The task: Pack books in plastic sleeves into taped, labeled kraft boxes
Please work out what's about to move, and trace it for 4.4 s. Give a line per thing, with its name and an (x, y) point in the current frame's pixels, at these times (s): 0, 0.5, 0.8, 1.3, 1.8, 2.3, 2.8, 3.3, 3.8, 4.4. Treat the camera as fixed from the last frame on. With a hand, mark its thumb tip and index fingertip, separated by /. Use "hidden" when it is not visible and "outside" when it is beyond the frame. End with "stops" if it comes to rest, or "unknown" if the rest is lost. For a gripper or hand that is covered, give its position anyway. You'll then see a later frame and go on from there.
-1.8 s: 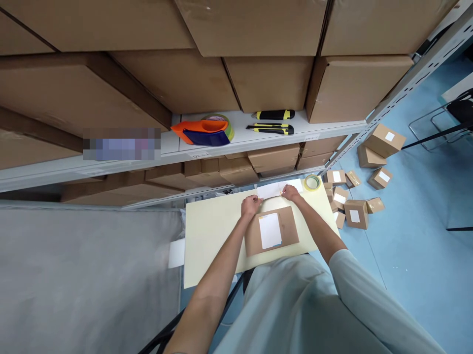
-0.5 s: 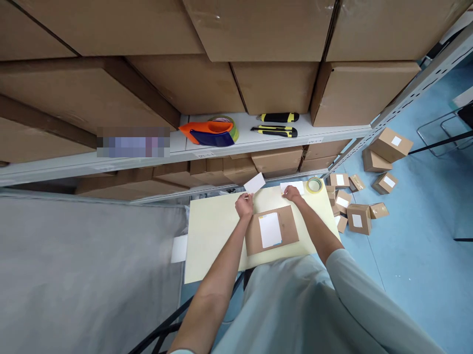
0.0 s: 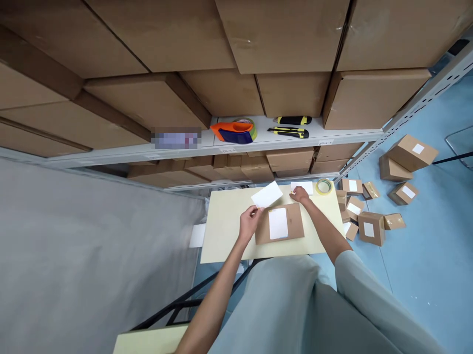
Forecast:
white adhesive label with yellow mark: (267, 196) (263, 215) (260, 227) (257, 260) (243, 282) (235, 294) (234, 290) (229, 282) (256, 271) (301, 234)
right hand: (291, 195)/(293, 194) (299, 213)/(299, 208) (297, 219)/(301, 213) (258, 262)/(265, 258) (244, 283)/(254, 277) (237, 292)/(249, 284) (237, 282)/(248, 270) (228, 281)/(235, 279) (260, 270)/(260, 272) (318, 235)/(320, 238)

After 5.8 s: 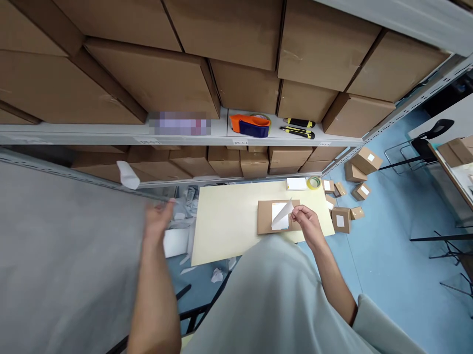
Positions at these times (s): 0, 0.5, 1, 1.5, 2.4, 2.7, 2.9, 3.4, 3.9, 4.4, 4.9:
white adhesive label with yellow mark: (283, 213) (295, 205) (301, 207) (295, 214) (295, 212) (298, 209) (297, 211) (297, 215) (296, 217) (293, 220) (292, 220)
left hand: (194, 198)/(176, 204) (290, 213)/(288, 214) (291, 216)/(292, 216) (287, 213)/(282, 217) (286, 211)/(282, 215) (282, 210)/(279, 214) (283, 212)/(280, 215) (288, 213)/(284, 215) (289, 217)/(284, 221) (289, 223)/(284, 226) (287, 224)/(282, 227)
right hand: (293, 210)/(294, 215) (304, 201)/(303, 207) (306, 205)/(304, 210) (306, 210)/(305, 213) (305, 213)/(305, 216) (308, 212)/(307, 215) (307, 212)/(307, 216) (306, 214)/(307, 218) (306, 217)/(307, 221) (302, 220)/(302, 223) (303, 222)/(302, 225)

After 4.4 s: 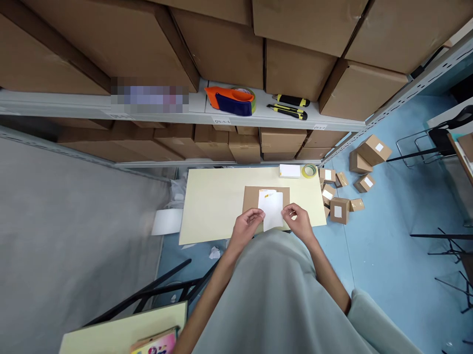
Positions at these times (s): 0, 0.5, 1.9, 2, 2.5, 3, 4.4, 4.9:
white adhesive label with yellow mark: (273, 210) (272, 211) (228, 226) (238, 223) (280, 204) (279, 199) (267, 203) (267, 203)
left hand: (266, 214)/(263, 216) (263, 215)/(260, 217) (226, 223)/(228, 226) (233, 221)/(235, 225) (269, 206)/(267, 210) (272, 203)/(269, 203) (258, 204)/(260, 206) (258, 202)/(259, 205)
right hand: (282, 212)/(283, 214) (283, 214)/(284, 216) (255, 224)/(257, 223) (257, 222)/(259, 222) (286, 207)/(288, 210) (285, 210)/(286, 215) (276, 204)/(275, 206) (276, 203)/(275, 205)

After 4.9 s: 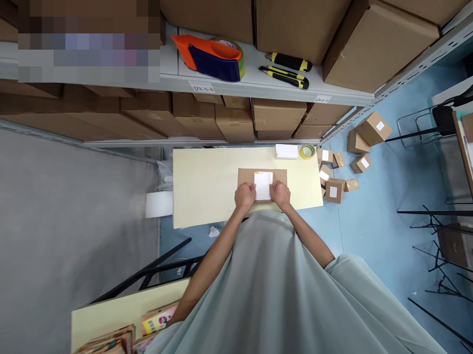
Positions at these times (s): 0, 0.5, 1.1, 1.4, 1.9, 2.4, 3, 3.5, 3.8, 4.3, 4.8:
left hand: (253, 185)/(255, 188) (254, 185)/(249, 183) (254, 211)/(257, 195) (261, 204)/(261, 188) (261, 191)/(260, 175) (259, 198)/(259, 185) (255, 179)/(258, 178) (254, 182)/(257, 182) (253, 182)/(256, 182) (257, 179)/(256, 167) (260, 186)/(259, 172)
right hand: (272, 185)/(271, 188) (272, 186)/(272, 187) (272, 207)/(266, 197) (267, 201)/(266, 188) (265, 188)/(268, 175) (266, 195)/(267, 184) (264, 183)/(266, 172) (264, 187)/(266, 175) (265, 187)/(266, 176) (266, 189)/(265, 177) (263, 183)/(264, 171)

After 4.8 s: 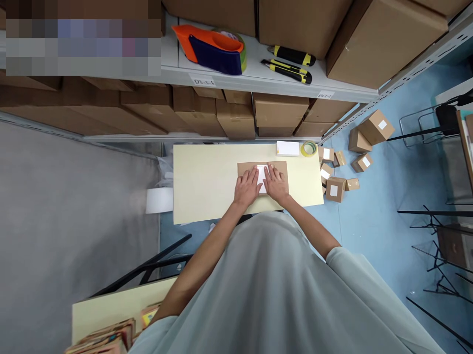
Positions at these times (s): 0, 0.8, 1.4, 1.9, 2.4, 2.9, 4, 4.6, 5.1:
left hand: (261, 183)/(259, 169) (258, 200)/(261, 189) (256, 195)/(259, 183) (257, 201)/(260, 189) (260, 188)/(260, 177) (255, 205)/(260, 195) (258, 202)/(264, 191) (259, 207)/(265, 199) (245, 209)/(240, 196)
right hand: (264, 180)/(264, 167) (271, 195)/(267, 187) (269, 193)/(266, 182) (268, 193)/(266, 184) (267, 183)/(267, 173) (273, 201)/(268, 194) (272, 196)/(266, 190) (273, 205)/(265, 196) (282, 209)/(284, 194)

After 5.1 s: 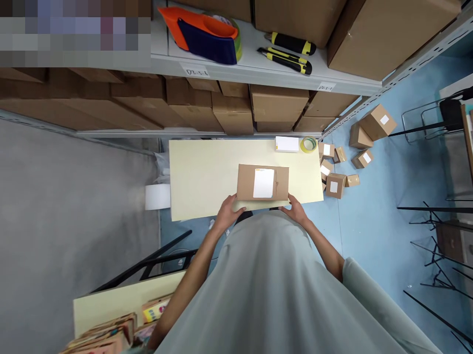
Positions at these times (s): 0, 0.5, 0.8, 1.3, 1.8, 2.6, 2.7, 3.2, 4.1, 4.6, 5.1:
taped kraft cardboard box: (263, 183) (262, 185) (260, 180) (260, 171) (258, 181) (256, 179) (256, 178) (256, 180) (258, 185) (259, 180) (258, 180)
white adhesive label with yellow mark: (264, 183) (262, 172) (261, 164) hidden hidden hidden hidden hidden hidden hidden hidden
left hand: (244, 206)/(239, 193) (241, 190)/(231, 179) (239, 183)/(232, 175) (243, 189)/(237, 179) (235, 186)/(231, 177) (230, 195)/(231, 192) (229, 196)/(232, 194) (228, 194)/(233, 196) (232, 186)/(232, 181) (229, 189)/(228, 182) (231, 191)/(233, 184)
right hand: (281, 206)/(283, 191) (288, 184)/(290, 177) (284, 182)/(285, 178) (281, 187)/(283, 179) (284, 179)/(283, 173) (283, 190)/(284, 186) (281, 192)/(282, 187) (279, 194)/(281, 188) (284, 180)/(285, 175) stops

